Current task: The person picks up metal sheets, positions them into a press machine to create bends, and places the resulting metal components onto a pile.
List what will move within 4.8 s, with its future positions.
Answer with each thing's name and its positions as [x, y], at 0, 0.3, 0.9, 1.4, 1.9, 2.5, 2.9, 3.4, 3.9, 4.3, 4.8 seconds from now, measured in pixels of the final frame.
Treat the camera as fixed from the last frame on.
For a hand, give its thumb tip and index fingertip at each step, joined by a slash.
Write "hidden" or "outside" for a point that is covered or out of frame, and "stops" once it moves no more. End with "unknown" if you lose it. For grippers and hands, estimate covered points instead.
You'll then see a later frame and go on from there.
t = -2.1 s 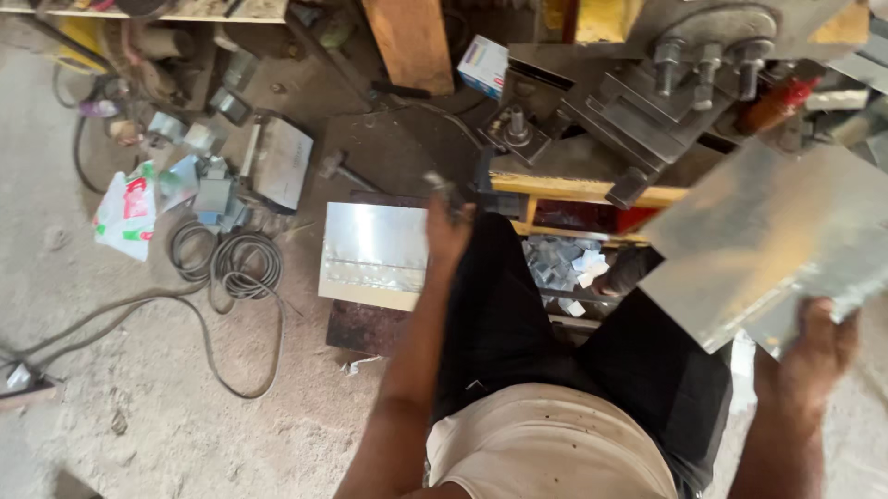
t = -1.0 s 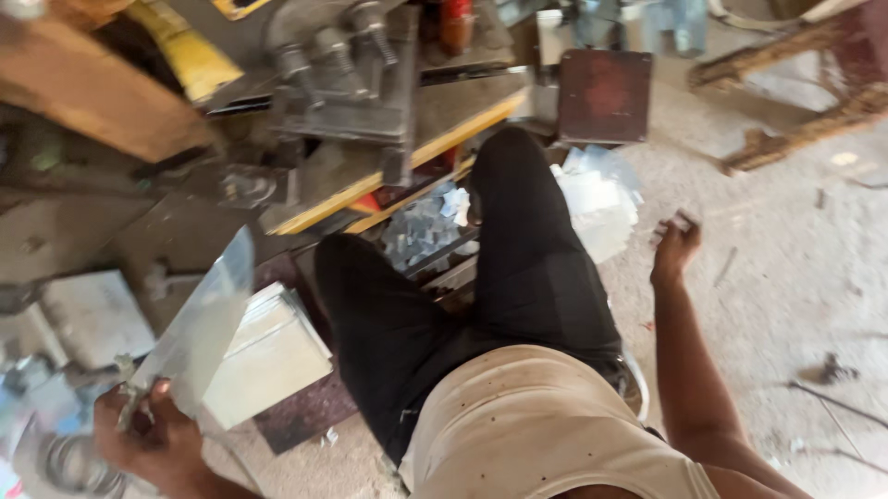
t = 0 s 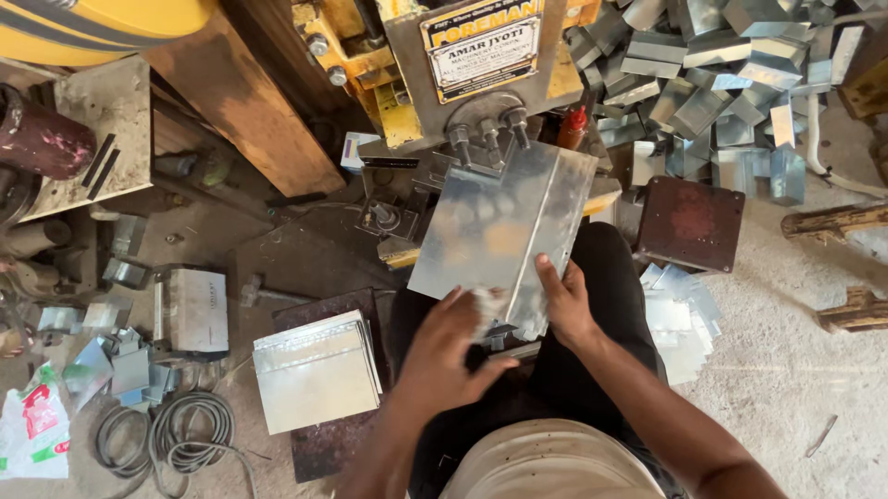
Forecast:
galvanized metal sheet: [505, 233] [512, 230] [491, 279] [502, 247] [500, 228] [547, 271] [509, 244] [521, 217] [498, 273] [509, 232] [504, 219]
left hand: [509, 359]/[490, 305] [503, 291]/[508, 275] [463, 349]/[465, 324] [487, 272]/[472, 254] [477, 252]/[461, 241] [426, 399]/[482, 360] [489, 380]/[504, 327] [502, 269]/[506, 257] [470, 337]/[478, 324] [490, 277]/[485, 264] [483, 255]/[477, 243]
right hand: [540, 260]/[529, 258] [545, 251]/[530, 247] [546, 316]/[542, 294] [559, 237]/[550, 223] [559, 222]/[548, 211] [581, 308]/[590, 290] [546, 270]/[546, 251] [562, 229]/[549, 218] [551, 312]/[548, 291] [564, 230]/[555, 219] [565, 211]/[563, 201]

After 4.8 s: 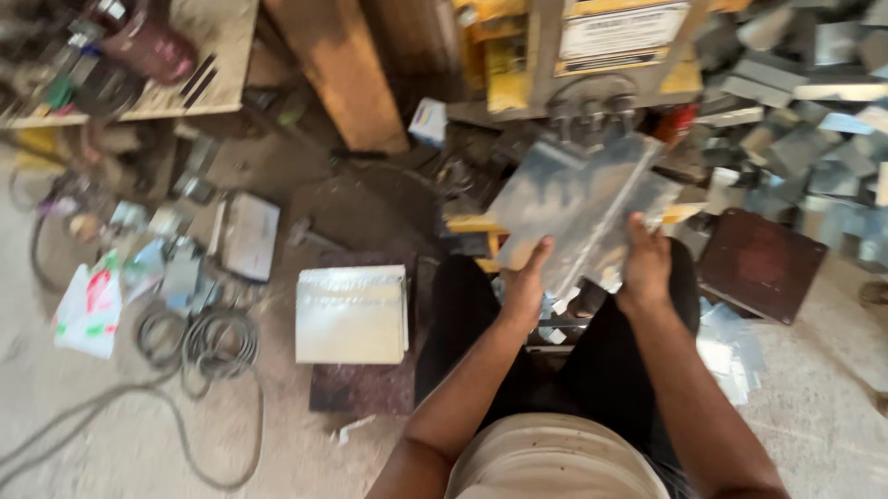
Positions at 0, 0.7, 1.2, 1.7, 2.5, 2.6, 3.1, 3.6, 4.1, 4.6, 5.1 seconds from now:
galvanized metal sheet: [580, 211] [861, 278] [766, 374] stops
galvanized metal sheet: [350, 316] [350, 316] [375, 289] [330, 282] [633, 256] [644, 243] [621, 216] [592, 271] [604, 236] [610, 221] [642, 283]
left hand: [541, 244]/[535, 232] [344, 335]/[349, 345] [364, 343]/[349, 343] [294, 310]/[274, 321] [527, 250]/[515, 218] [537, 269]/[523, 235] [570, 270]/[582, 259] [519, 331]/[518, 313] [555, 273]/[538, 249] [555, 261]/[532, 240] [494, 371]/[549, 332]
right hand: [636, 218]/[634, 208] outside [675, 388]/[670, 398] [731, 340]/[729, 329] [612, 316]/[614, 295] [614, 293]/[614, 273] [623, 249]/[610, 237] [599, 322]/[596, 304] [637, 243]/[633, 226] [649, 251]/[691, 205] [618, 322]/[615, 314]

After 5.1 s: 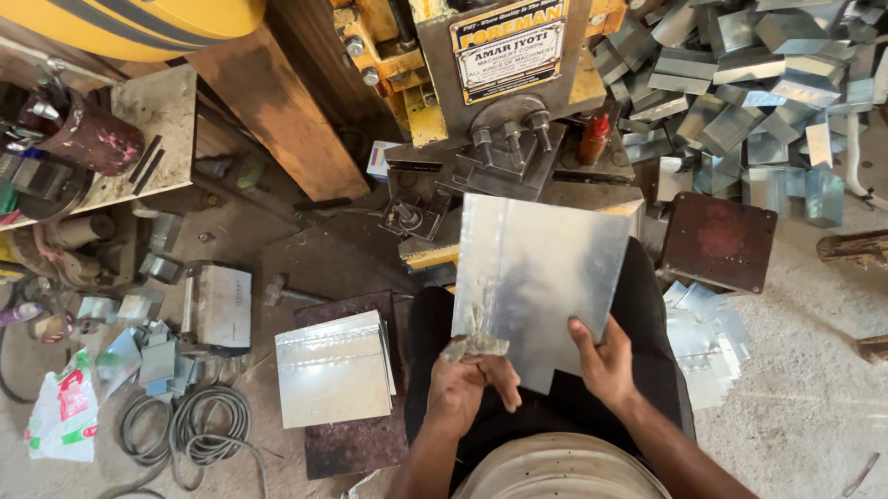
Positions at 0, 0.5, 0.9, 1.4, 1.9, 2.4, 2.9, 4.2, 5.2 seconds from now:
galvanized metal sheet: [538, 288] [535, 228] [533, 213] [515, 277] [519, 219] [531, 234] [758, 241] [687, 332] [687, 332]
galvanized metal sheet: [333, 370] [333, 370] [333, 370] [333, 370] [333, 370] [333, 370] [333, 370] [522, 264] [523, 278]
left hand: [447, 395]/[499, 345] [519, 333]/[518, 288] [514, 279]/[517, 268] [482, 335]/[483, 314] [489, 265]/[481, 250] [392, 302]/[389, 291] [329, 391]/[320, 407] [455, 252]/[420, 219] [505, 331]/[504, 324]
right hand: [574, 321]/[571, 313] [584, 226]/[565, 220] [599, 223]/[562, 219] [552, 317]/[552, 294] [566, 235]/[559, 225] [610, 241]/[613, 237] [813, 293]/[813, 282] [546, 322]/[552, 289] [585, 277]/[555, 268]

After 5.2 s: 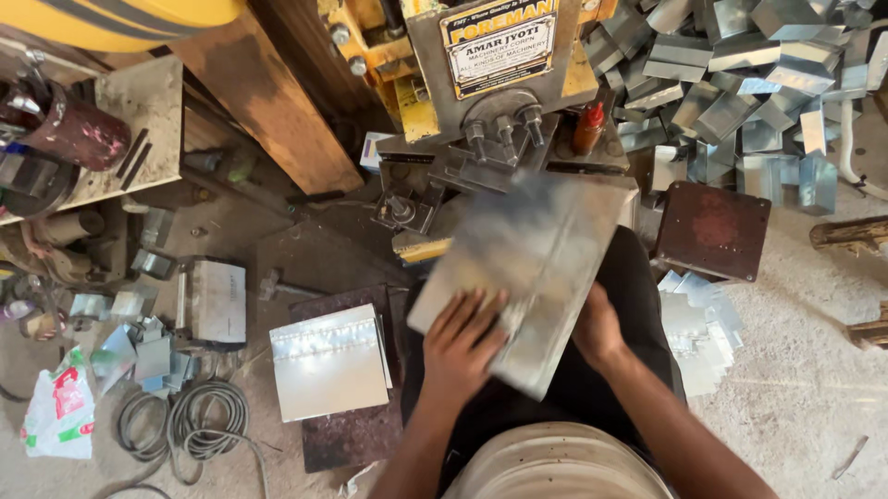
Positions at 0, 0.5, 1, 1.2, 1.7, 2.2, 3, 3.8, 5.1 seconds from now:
galvanized metal sheet: [516, 277] [505, 277] [511, 227] [508, 233] [530, 283] [524, 227] [507, 274] [506, 224] [666, 301]
left hand: [499, 331]/[498, 324] [492, 328]/[475, 301] [493, 258]/[471, 243] [492, 265]/[472, 247] [432, 383]/[489, 342] [512, 309]/[513, 271] [480, 333]/[478, 311] [487, 259]/[474, 246] [331, 380]/[333, 392]
right hand: [578, 275]/[548, 265] [553, 299]/[549, 279] [594, 221]/[566, 215] [578, 243]/[605, 201] [569, 314]/[565, 299] [567, 230]/[555, 219] [550, 307]/[547, 286] [562, 223]/[563, 216] [665, 379]/[660, 385]

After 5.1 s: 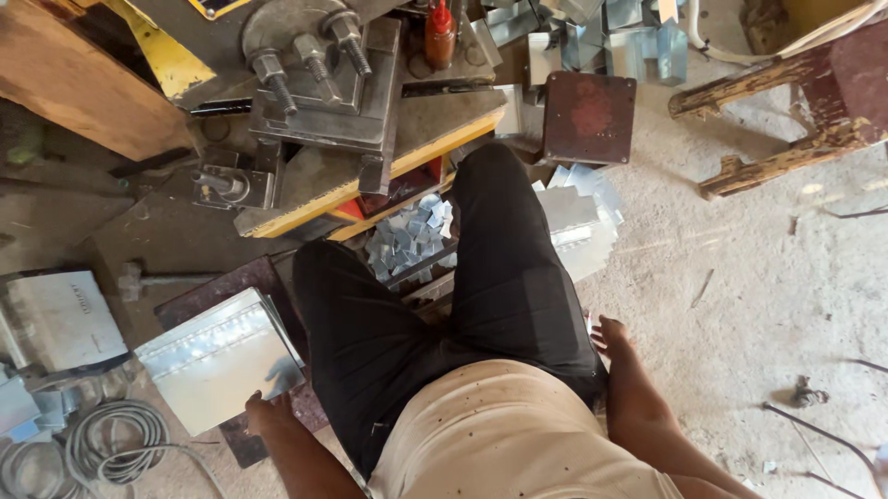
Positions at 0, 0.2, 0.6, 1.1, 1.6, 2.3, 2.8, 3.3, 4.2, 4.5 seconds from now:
galvanized metal sheet: [218, 363] [224, 361] [199, 372] [350, 288] [413, 232] [409, 205] [424, 236] [406, 187] [441, 240] [418, 180]
left hand: [250, 382]/[259, 390] [265, 373]/[244, 398] [208, 390]/[188, 433] [289, 327]/[270, 325] [391, 307]/[355, 267] [413, 274]/[407, 263] [406, 302]/[397, 274] [393, 235]/[370, 214] [379, 410]/[421, 331] [452, 333]/[419, 275]
right hand: [587, 290]/[584, 295] [580, 265]/[581, 265] [578, 227]/[575, 220] [502, 285]/[497, 245] [469, 248]/[465, 216] [492, 208]/[459, 196] [476, 255]/[472, 227] [491, 158]/[466, 153] [488, 258]/[482, 236] [467, 176]/[459, 158]

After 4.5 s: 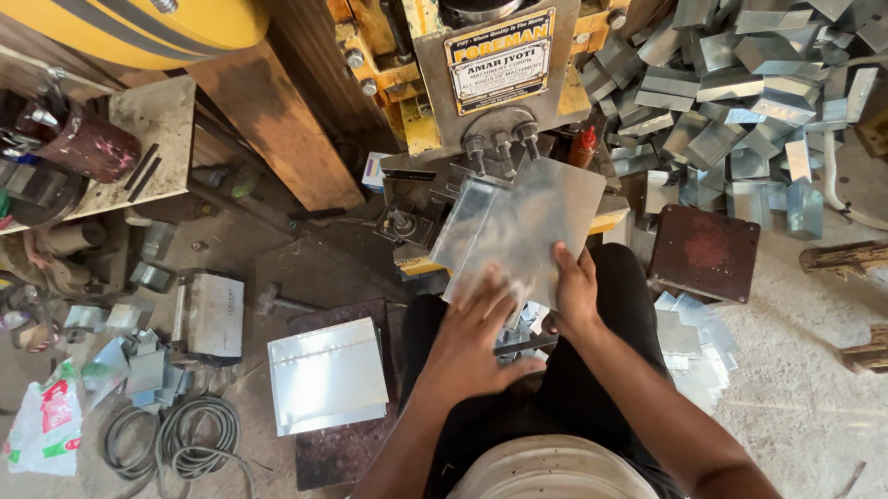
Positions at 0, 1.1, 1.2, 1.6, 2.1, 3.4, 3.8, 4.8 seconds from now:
galvanized metal sheet: [520, 238] [504, 266] [509, 239] [518, 230] [557, 241] [675, 329] stops
galvanized metal sheet: [327, 377] [327, 377] [327, 377] [327, 377] [327, 377] [318, 362] [322, 363] [511, 275]
left hand: [524, 355]/[509, 301] [482, 316]/[471, 294] [486, 293]/[474, 274] [490, 271]/[477, 258] [374, 325]/[350, 319] [376, 337]/[351, 311] [328, 374]/[288, 406] [430, 287]/[419, 273]
right hand: [559, 244]/[555, 232] [551, 280]/[545, 268] [555, 254]/[547, 247] [565, 232]/[560, 226] [612, 250]/[598, 236] [694, 356]/[694, 361] [678, 350]/[676, 349] [539, 342]/[546, 305]

